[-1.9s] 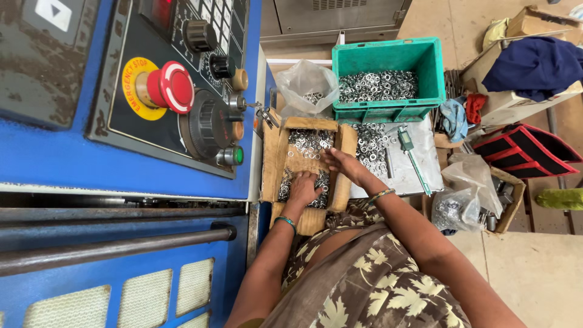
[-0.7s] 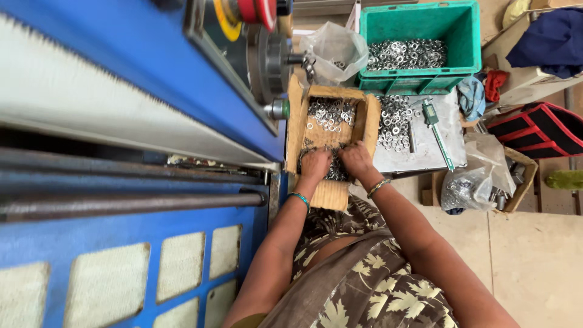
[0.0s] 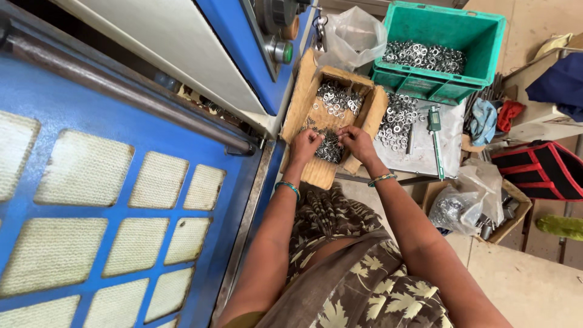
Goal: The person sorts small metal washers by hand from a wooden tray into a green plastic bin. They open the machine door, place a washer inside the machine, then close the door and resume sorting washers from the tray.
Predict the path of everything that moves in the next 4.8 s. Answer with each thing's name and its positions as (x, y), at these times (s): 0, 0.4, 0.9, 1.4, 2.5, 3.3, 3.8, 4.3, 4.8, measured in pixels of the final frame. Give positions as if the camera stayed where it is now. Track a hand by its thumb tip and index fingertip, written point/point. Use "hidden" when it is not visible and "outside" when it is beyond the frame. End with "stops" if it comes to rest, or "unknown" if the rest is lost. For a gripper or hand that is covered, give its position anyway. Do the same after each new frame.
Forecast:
left hand: (323, 137)/(314, 140) (320, 141)/(313, 142) (319, 140)/(319, 139) (323, 153)/(328, 149) (322, 150)/(322, 149) (327, 141)/(327, 143) (328, 150)/(324, 148) (328, 140)/(329, 144) (332, 148)/(330, 145)
right hand: (343, 138)/(339, 134) (341, 147)/(336, 148) (342, 148)/(342, 150) (341, 155)/(338, 155) (358, 127)/(354, 125) (337, 146)/(340, 142) (336, 142)/(338, 143) stops

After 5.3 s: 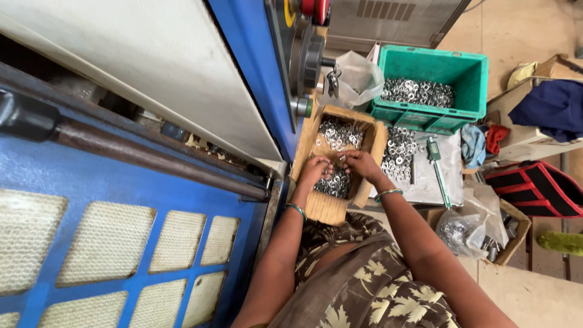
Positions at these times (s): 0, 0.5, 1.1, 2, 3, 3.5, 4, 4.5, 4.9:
left hand: (328, 160)/(330, 159) (319, 157)/(329, 159) (328, 160)/(331, 163) (330, 176)/(332, 172) (336, 181)/(334, 178) (337, 168)/(336, 169) (330, 161)/(336, 165) (341, 167)/(339, 167) (337, 166)/(338, 166)
right hand: (345, 159)/(339, 156) (341, 159)/(335, 154) (349, 173)/(349, 174) (342, 178)/(340, 171) (345, 169)/(338, 164) (346, 163)/(343, 160) stops

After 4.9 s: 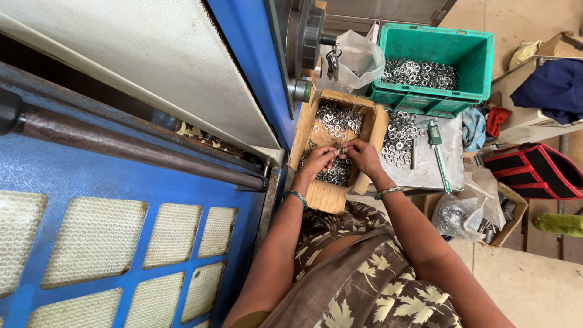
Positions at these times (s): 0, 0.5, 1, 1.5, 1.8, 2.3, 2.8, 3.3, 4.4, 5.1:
handful of metal washers: (330, 160) (330, 158) (328, 161) (330, 160) (331, 157) (331, 157) (331, 156) (318, 152) hidden (320, 155)
left hand: (336, 153)/(337, 154) (334, 150)/(335, 153) (329, 147)/(333, 152) (337, 148)/(337, 154) (341, 154)/(340, 155) (340, 156)/(339, 156) (335, 152)/(335, 151) (316, 142)/(323, 144) (332, 154)/(332, 155) (321, 143)/(325, 145)
right hand: (346, 149)/(344, 147) (345, 152)/(343, 148) (348, 148)/(344, 146) (348, 149)/(343, 147) (345, 150)/(344, 148) (345, 151)/(342, 151) (350, 146)/(348, 143) (345, 159)/(344, 157) (343, 177)/(341, 170) (338, 167)/(339, 162)

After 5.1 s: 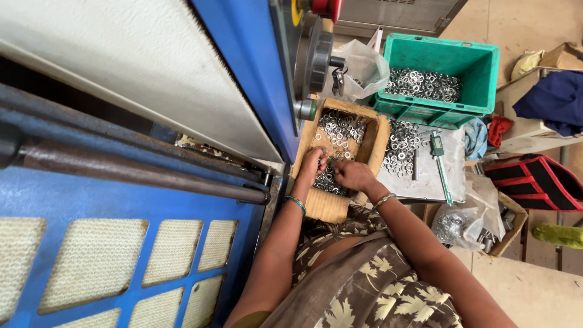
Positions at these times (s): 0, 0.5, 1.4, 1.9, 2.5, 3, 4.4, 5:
small bunch of metal washers: hidden (347, 156) hidden hidden (337, 153) (351, 163) (411, 157) hidden
left hand: (322, 152)/(325, 154) (328, 150)/(326, 161) (335, 168)/(333, 171) (339, 162)/(336, 162) (322, 151)/(329, 152) (316, 141)/(328, 139) (342, 175)/(342, 170) (334, 175)/(335, 171)
right hand: (339, 176)/(339, 172) (356, 154)/(350, 153) (350, 153)/(349, 155) (347, 154)/(345, 151) (338, 151)/(338, 149) (359, 150)/(349, 153) (435, 147)/(412, 148) (441, 129)/(413, 133)

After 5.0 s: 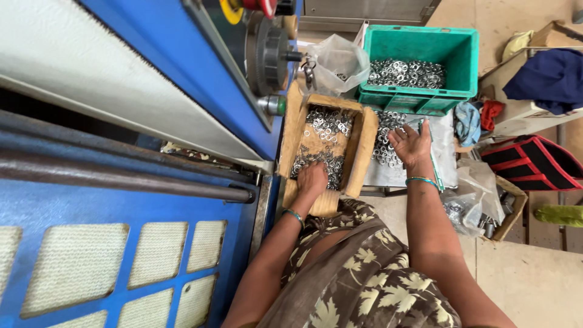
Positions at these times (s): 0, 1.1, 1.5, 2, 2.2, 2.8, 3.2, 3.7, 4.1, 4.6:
left hand: (323, 171)/(324, 167) (330, 158)/(332, 152) (336, 159)/(339, 146) (341, 161)/(340, 156) (337, 159)/(340, 148) (333, 157)/(335, 153) (334, 151)/(336, 148) (346, 140)/(340, 138) (348, 141)/(345, 139) (339, 143)/(340, 145)
right hand: (428, 117)/(402, 123) (359, 150)/(350, 140) (362, 150)/(352, 139) (363, 151)/(353, 141) (363, 150)/(353, 140) (362, 152)/(352, 141) (360, 149)/(352, 140) (356, 144)/(352, 134) (345, 143)/(345, 139) (341, 151)/(341, 143)

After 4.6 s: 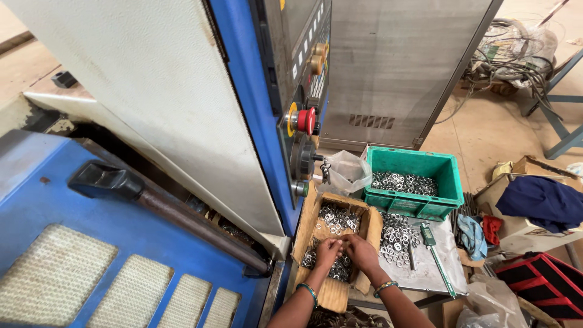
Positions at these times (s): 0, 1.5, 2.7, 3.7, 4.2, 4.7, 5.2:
left hand: (343, 237)/(344, 240) (320, 254)/(322, 243) (331, 259)/(322, 239) (338, 262)/(326, 241) (341, 260)/(327, 242) (339, 263)/(328, 248) (340, 266)/(328, 246)
right hand: (345, 246)/(344, 238) (343, 235)/(347, 236) (343, 235)/(342, 235) (350, 235)/(350, 233) (354, 232)/(347, 218) (356, 236)/(349, 221) (357, 241)/(349, 219)

